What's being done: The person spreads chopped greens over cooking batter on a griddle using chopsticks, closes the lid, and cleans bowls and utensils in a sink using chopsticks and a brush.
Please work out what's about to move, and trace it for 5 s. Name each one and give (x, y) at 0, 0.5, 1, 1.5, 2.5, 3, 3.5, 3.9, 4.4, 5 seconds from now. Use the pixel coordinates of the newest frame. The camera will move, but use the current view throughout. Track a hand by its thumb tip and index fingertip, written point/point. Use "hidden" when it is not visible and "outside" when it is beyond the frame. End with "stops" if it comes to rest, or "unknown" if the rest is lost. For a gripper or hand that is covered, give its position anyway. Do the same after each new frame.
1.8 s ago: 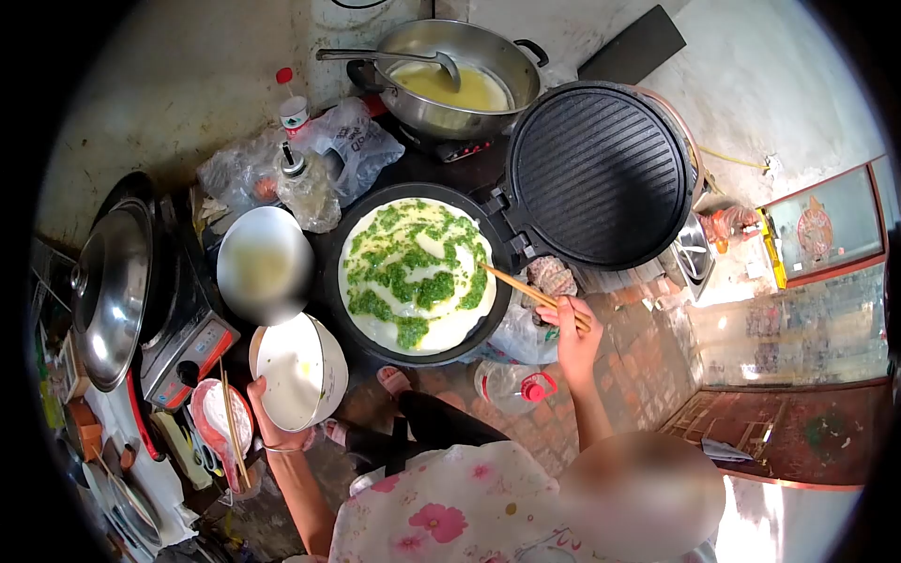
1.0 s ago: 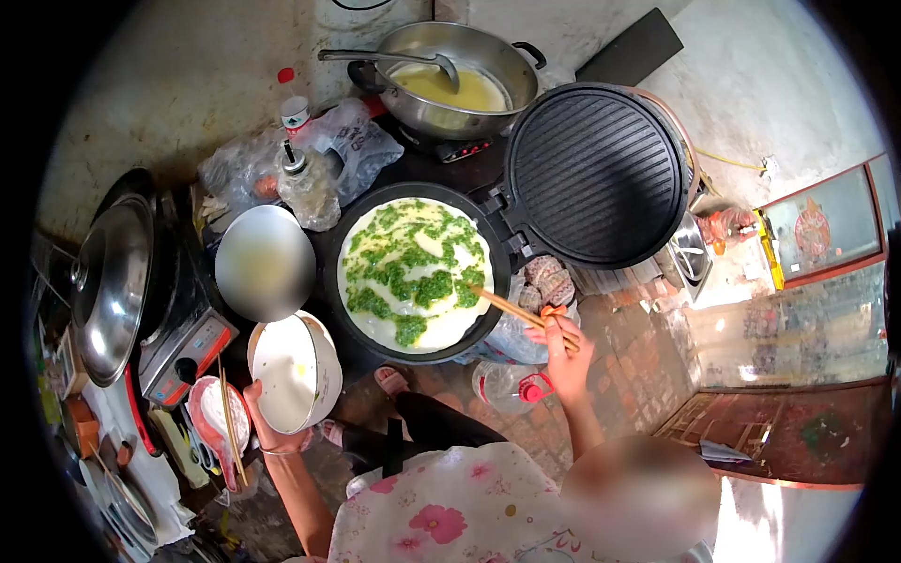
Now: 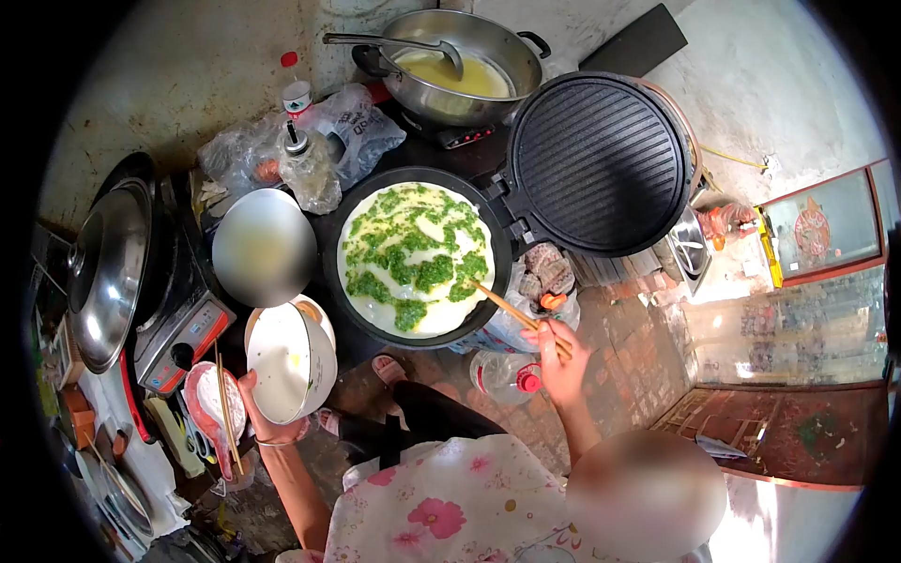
pair of wooden chopsticks: (522, 318) (504, 335) (481, 318) (480, 289) (504, 273) (516, 254) (505, 254) (510, 262) (481, 253) (486, 241)
right hand: (544, 329)/(538, 325) (532, 342)/(523, 337) (502, 324)/(496, 319) (506, 297)/(498, 292) (535, 270)/(523, 275) (545, 253)/(535, 255) (536, 250)/(524, 255) (535, 262)/(526, 263) (511, 247)/(503, 250) (525, 235)/(516, 240)

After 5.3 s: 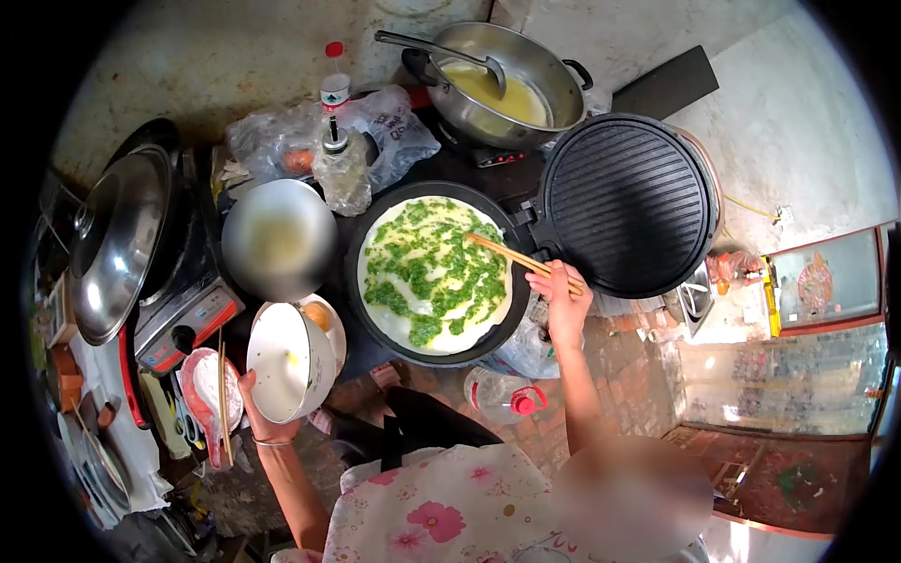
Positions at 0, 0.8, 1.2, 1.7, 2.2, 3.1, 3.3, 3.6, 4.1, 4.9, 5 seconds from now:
pair of wooden chopsticks: (522, 260) (513, 273) (505, 249) (505, 257) (510, 253) (504, 274) (483, 301) (480, 321) (472, 319) (483, 315) (482, 318)
right hand: (560, 263)/(547, 266) (549, 273)/(537, 275) (540, 250)/(528, 252) (541, 255)/(529, 258) (550, 255)/(536, 258) (530, 281)/(523, 278) (500, 317)/(502, 306) (493, 342)/(494, 330) (494, 327)/(490, 321) (509, 325)/(502, 323) (501, 324)/(495, 324)

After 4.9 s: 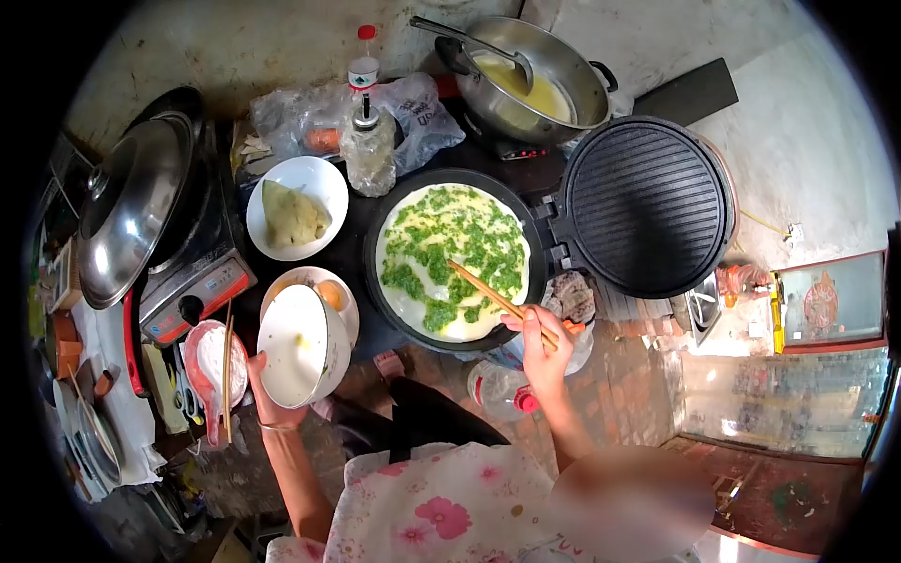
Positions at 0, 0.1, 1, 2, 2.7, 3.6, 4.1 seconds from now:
pair of wooden chopsticks: (503, 303) (501, 306) (513, 278) (485, 289) (493, 293) (478, 327) (491, 324)
right hand: (528, 313)/(521, 312) (520, 313)/(513, 313) (554, 283)/(539, 284) (527, 284)/(514, 286) (536, 294)/(522, 296) (526, 322)/(511, 325) (536, 320)/(520, 322)

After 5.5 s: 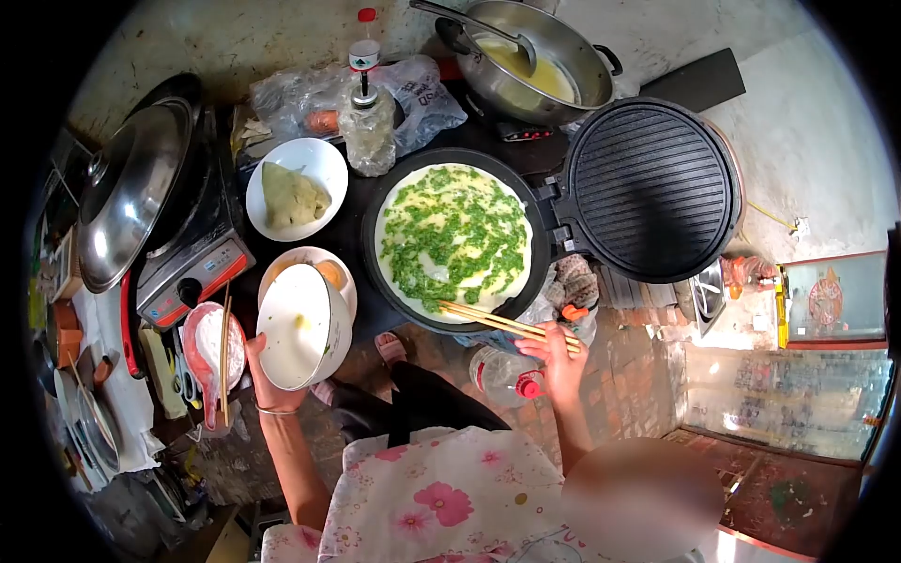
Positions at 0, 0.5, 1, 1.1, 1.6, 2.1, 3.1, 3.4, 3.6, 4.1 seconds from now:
white ceramic bowl with floral pattern: (304, 327) (307, 328) (312, 323) (311, 324) (306, 323) (294, 326) stops
pair of wooden chopsticks: (508, 325) (532, 331) (552, 322) (549, 320) (544, 320) (508, 299) (502, 283) (505, 275) (501, 279) (516, 275)
left hand: (256, 334)/(286, 310) (259, 334)/(288, 310) (264, 329)/(295, 305) (264, 330)/(295, 306) (260, 331)/(289, 307) (247, 336)/(275, 309) stops
right hand: (552, 325)/(537, 329) (576, 331)/(561, 335) (596, 326)/(581, 328) (593, 324)/(578, 326) (591, 319)/(576, 323) (557, 298)/(541, 301) (547, 284)/(532, 287) (548, 276)/(532, 280) (544, 276)/(529, 279) (562, 278)/(547, 280)

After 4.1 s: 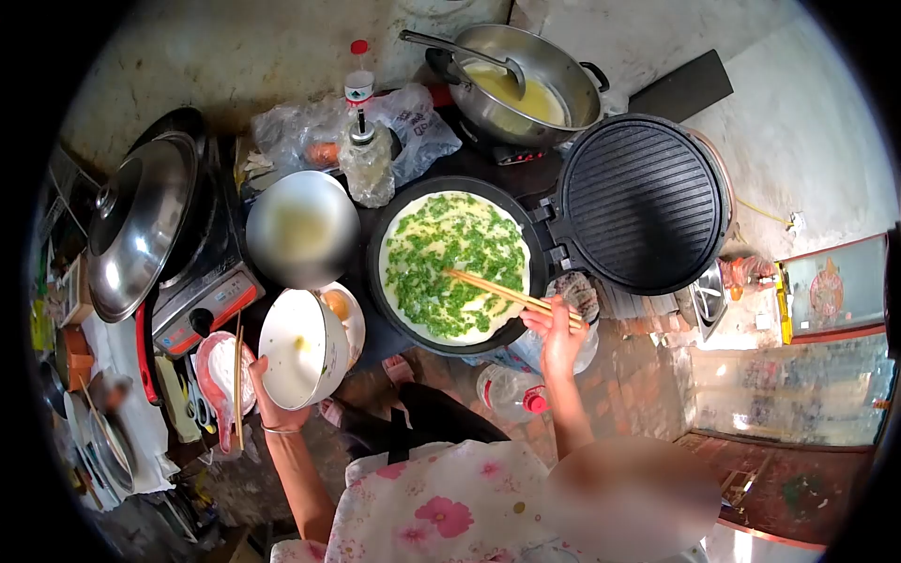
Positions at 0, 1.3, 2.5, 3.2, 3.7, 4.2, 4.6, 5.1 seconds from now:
white ceramic bowl with floral pattern: (303, 349) (282, 349) (296, 346) (288, 359) (300, 358) stops
pair of wooden chopsticks: (515, 297) (534, 322) (531, 328) (555, 328) (556, 337) (569, 349) (559, 340) (566, 333)
left hand: (259, 357)/(284, 333) (235, 355)/(264, 333) (247, 350)/(277, 332) (238, 364)/(267, 341) (252, 364)/(283, 342) (257, 359)/(290, 337) unknown
right hand: (558, 298)/(545, 300) (578, 334)/(564, 334) (562, 339)/(549, 333) (589, 337)/(574, 335) (590, 344)/(574, 344) (604, 357)/(588, 355) (593, 344)/(578, 344) (599, 335)/(584, 334)

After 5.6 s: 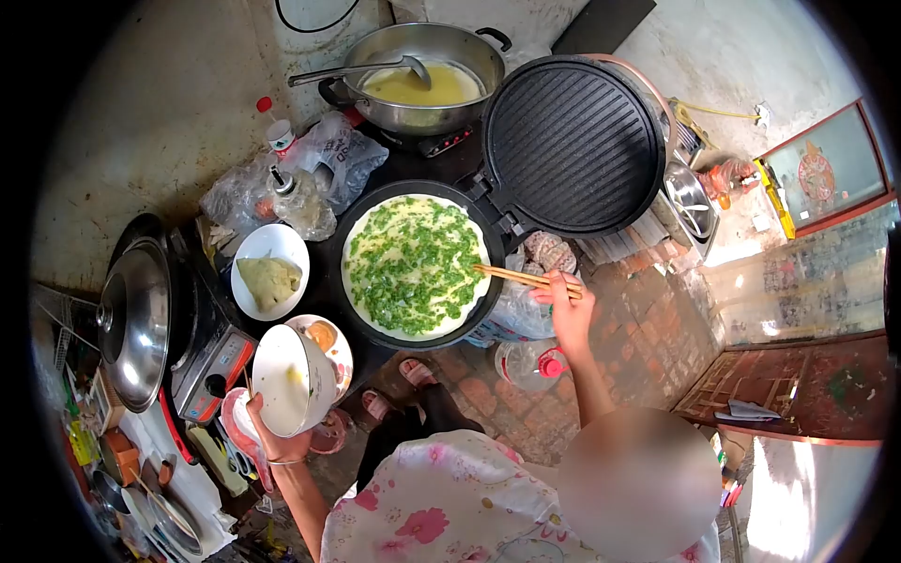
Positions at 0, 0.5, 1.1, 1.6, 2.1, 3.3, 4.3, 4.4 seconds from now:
pair of wooden chopsticks: (528, 279) (534, 268) (530, 261) (525, 248) (524, 246) (530, 271) (530, 292) (532, 291)
right hand: (558, 274)/(546, 278) (566, 263)/(553, 266) (554, 260)/(543, 263) (549, 245)/(538, 247) (542, 243)/(534, 244) (554, 260)/(543, 265) (552, 281)/(542, 286) (560, 281)/(548, 286)

